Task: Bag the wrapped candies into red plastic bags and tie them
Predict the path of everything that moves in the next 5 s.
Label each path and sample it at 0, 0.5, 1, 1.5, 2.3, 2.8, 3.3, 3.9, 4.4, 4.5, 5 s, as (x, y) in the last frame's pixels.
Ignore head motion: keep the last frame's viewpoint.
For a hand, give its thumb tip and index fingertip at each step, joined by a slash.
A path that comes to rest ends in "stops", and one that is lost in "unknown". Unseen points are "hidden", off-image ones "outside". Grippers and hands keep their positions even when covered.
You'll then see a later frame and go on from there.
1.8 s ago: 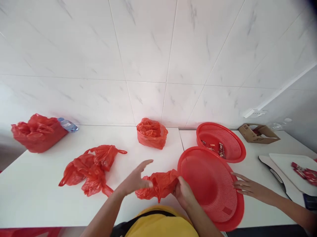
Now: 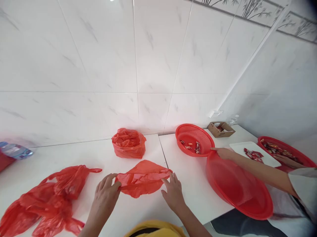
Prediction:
red plastic bag: (142, 180) (147, 181) (129, 186) (127, 190) (135, 192) (135, 191) (133, 192) (134, 192) (133, 193) (129, 194) (130, 183)
red plastic colander basket: (195, 140) (195, 140) (178, 150) (184, 173) (184, 179) stops
handful of wrapped candies: (192, 146) (192, 146) (176, 156) (179, 177) (170, 176) (166, 175) (164, 172) (158, 180) (150, 193) (139, 202) (124, 189)
left hand: (118, 187)/(120, 187) (122, 188)/(123, 187) (111, 184)/(108, 182) (125, 177)/(121, 168) (122, 184)/(120, 176) (122, 183)/(121, 176) (120, 184)/(118, 177) (120, 185)/(118, 178) (124, 191)/(123, 176) (125, 192)/(126, 176) (107, 189)/(109, 175)
right hand: (166, 192)/(162, 179) (182, 159)/(182, 153) (173, 169)/(172, 169) (172, 197)/(172, 196) unknown

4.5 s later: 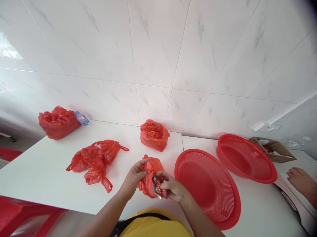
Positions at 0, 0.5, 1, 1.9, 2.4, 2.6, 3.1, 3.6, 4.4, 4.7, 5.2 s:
red plastic bag: (150, 176) (152, 168) (158, 167) (148, 192) (161, 178) (163, 170) (165, 175) (162, 178) (164, 186) (160, 185) (159, 182)
handful of wrapped candies: (160, 186) (149, 170) (150, 169) hidden hidden hidden hidden hidden hidden hidden hidden
left hand: (147, 173)/(149, 160) (134, 165)/(136, 154) (138, 166)/(142, 158) (153, 169)/(155, 159) (156, 173)/(160, 176) (146, 163)/(153, 166) (150, 164)/(155, 166) (149, 163)/(156, 165) (165, 179)/(163, 164) (157, 164)/(162, 179) (155, 163)/(161, 165)
right hand: (161, 186)/(159, 176) (163, 169)/(163, 164) (174, 168)/(179, 159) (147, 184)/(145, 183) (168, 166)/(169, 165) (194, 160)/(194, 159) (181, 171)/(182, 152) (183, 161)/(176, 168) (165, 161)/(165, 169) (164, 167)/(160, 170) (161, 174)/(161, 164)

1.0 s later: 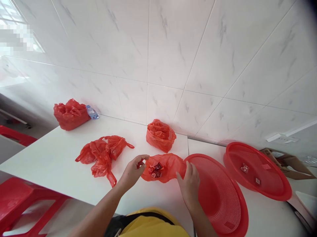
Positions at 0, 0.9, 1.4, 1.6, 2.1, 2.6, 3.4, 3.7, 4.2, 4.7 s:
red plastic bag: (162, 168) (152, 192) (166, 179) (169, 172) (171, 178) (167, 180) (169, 189) (165, 187) (164, 184) (166, 186)
left hand: (145, 165)/(149, 158) (162, 170)/(163, 160) (164, 174)/(166, 178) (154, 163)/(160, 167) (159, 165)/(163, 167) (157, 163)/(163, 166) (173, 182)/(170, 166) (166, 166)/(170, 182) (164, 165)/(169, 167) (165, 169)/(168, 170)
right hand: (180, 172)/(186, 163) (155, 184)/(153, 184) (178, 170)/(178, 168) (206, 167)/(205, 165) (192, 176)/(192, 156) (194, 167)/(186, 172) (174, 163)/(172, 172) (172, 170)/(168, 173) (168, 176)/(169, 166) (176, 173)/(174, 167)

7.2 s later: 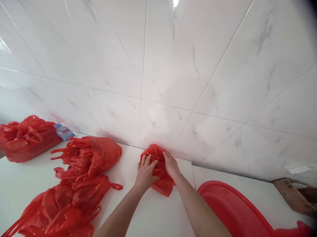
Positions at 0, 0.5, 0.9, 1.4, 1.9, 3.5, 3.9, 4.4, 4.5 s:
red plastic bag: hidden (177, 155) (205, 183) (207, 219) outside outside outside outside outside
left hand: (156, 178)/(157, 162) (157, 168)/(160, 156) (177, 168)/(176, 157) (185, 212)/(181, 204) outside/(174, 225) outside outside/(136, 231) outside outside
right hand: (165, 159)/(163, 153) (183, 159)/(182, 162) (211, 189)/(209, 190) outside/(238, 236) outside outside outside outside outside

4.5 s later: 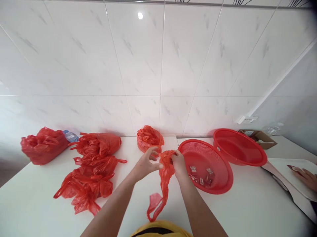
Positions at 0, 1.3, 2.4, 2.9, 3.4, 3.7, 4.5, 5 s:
red plastic bag: (165, 174) (147, 169) (160, 176) (169, 178) (169, 170) (166, 172) (162, 172) (150, 180)
handful of wrapped candies: (196, 176) (196, 176) (193, 174) (193, 164) (168, 172) (167, 170) (162, 170) (150, 179)
few wrapped candies: (209, 176) (209, 176) (209, 176) (209, 176) (209, 176) (205, 179) (175, 164) (162, 178)
left hand: (161, 166)/(159, 151) (128, 160)/(127, 160) (144, 161)/(145, 159) (160, 165)/(159, 163) (157, 161)/(156, 157) (155, 163)/(156, 160) (149, 164)/(149, 160) (136, 167)/(135, 164)
right hand: (169, 153)/(170, 153) (173, 182)/(172, 180) (190, 167)/(191, 163) (190, 162)/(189, 159) (180, 164)/(177, 163) (198, 170)/(200, 166) (174, 160)/(175, 156) (171, 197)/(167, 184)

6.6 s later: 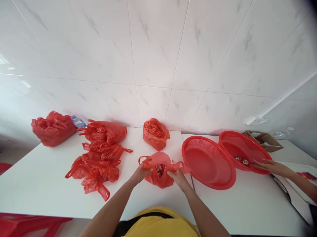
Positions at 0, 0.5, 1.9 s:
red plastic bag: (160, 171) (165, 171) (168, 176)
left hand: (153, 170)/(154, 163) (150, 162)/(152, 163) (171, 174)/(169, 164)
right hand: (169, 171)/(170, 164) (191, 154)/(189, 154) (169, 157)/(170, 164)

